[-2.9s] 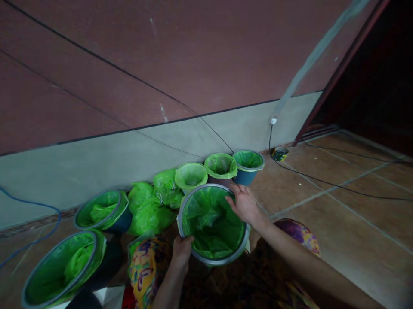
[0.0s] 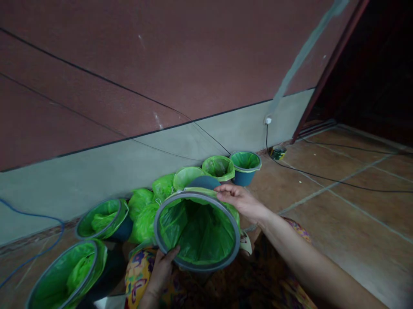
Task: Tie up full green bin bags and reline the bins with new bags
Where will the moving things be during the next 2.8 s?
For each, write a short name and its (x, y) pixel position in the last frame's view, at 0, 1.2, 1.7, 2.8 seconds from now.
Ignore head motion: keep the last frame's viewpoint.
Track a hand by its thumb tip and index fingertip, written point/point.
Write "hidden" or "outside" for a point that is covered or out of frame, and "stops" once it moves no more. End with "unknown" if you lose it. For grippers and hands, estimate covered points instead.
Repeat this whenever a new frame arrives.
blue bin with grey rim and empty green liner: (197, 229) (211, 251) (220, 261) (220, 243)
left hand: (179, 247)/(174, 241) (180, 247)/(178, 244) (200, 237)/(204, 236) (177, 241)/(185, 239)
right hand: (217, 196)/(215, 194) (205, 212)/(205, 212) (214, 220)/(213, 213) (223, 201)/(224, 195)

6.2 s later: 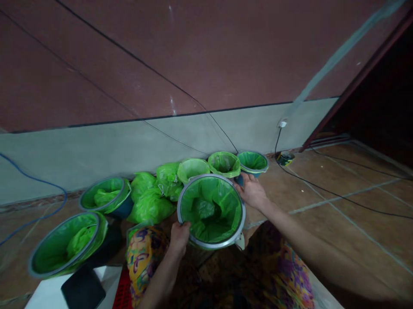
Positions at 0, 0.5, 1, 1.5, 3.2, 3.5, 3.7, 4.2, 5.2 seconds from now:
blue bin with grey rim and empty green liner: (211, 212) (207, 212) (206, 211) (206, 209) (206, 208) (203, 211) (200, 212) (187, 213) (185, 213)
left hand: (190, 225)/(192, 227) (189, 211)/(189, 215) unknown
right hand: (236, 185)/(238, 178) (227, 205)/(226, 207) unknown

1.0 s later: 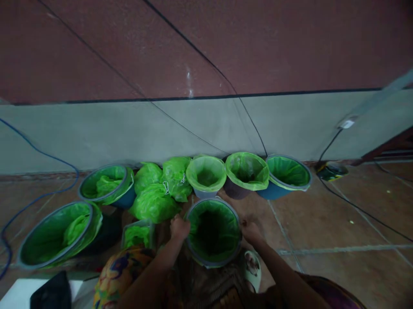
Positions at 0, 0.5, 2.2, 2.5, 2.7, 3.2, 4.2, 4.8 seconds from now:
blue bin with grey rim and empty green liner: (215, 232) (214, 228) (214, 226) (210, 229) (206, 230) (189, 228) (186, 232) (190, 231)

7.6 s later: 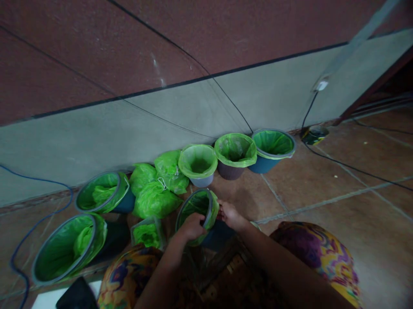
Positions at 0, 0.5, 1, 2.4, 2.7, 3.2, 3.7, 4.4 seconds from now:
blue bin with grey rim and empty green liner: (203, 218) (199, 206) (195, 215) (195, 222) (195, 223) (194, 221) (195, 225) (196, 224)
left hand: (204, 234)/(207, 231) (198, 232)/(203, 226) (204, 209)/(205, 208) (204, 207)/(203, 210) (201, 209)/(201, 213) (200, 207)/(200, 209) (203, 211)/(202, 214) (203, 212)/(203, 215)
right hand: (216, 201)/(214, 205) (213, 202)/(217, 204) (205, 221)/(207, 225) (202, 219)/(206, 222) (203, 220)/(206, 223) (205, 220)/(208, 223) (204, 207)/(207, 210) (206, 208)/(209, 210)

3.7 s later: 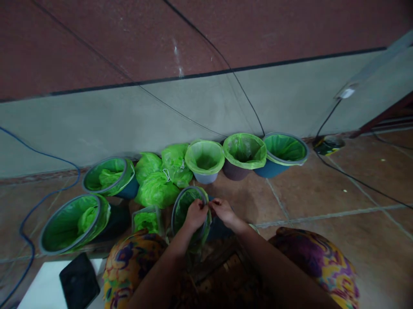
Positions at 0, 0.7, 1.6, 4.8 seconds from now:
blue bin with grey rim and empty green liner: (197, 219) (198, 218) (198, 217) outside
left hand: (206, 206)/(205, 209) (206, 208)/(205, 210) (212, 210)/(212, 217) outside

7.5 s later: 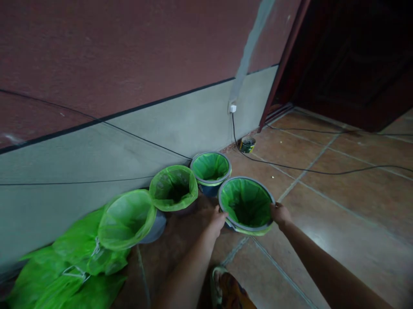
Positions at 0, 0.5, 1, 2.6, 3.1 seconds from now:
left hand: (229, 214)/(225, 205) (209, 234)/(209, 232) outside outside outside
right hand: (271, 204)/(271, 205) (247, 222)/(248, 226) (220, 249)/(221, 247) outside unknown

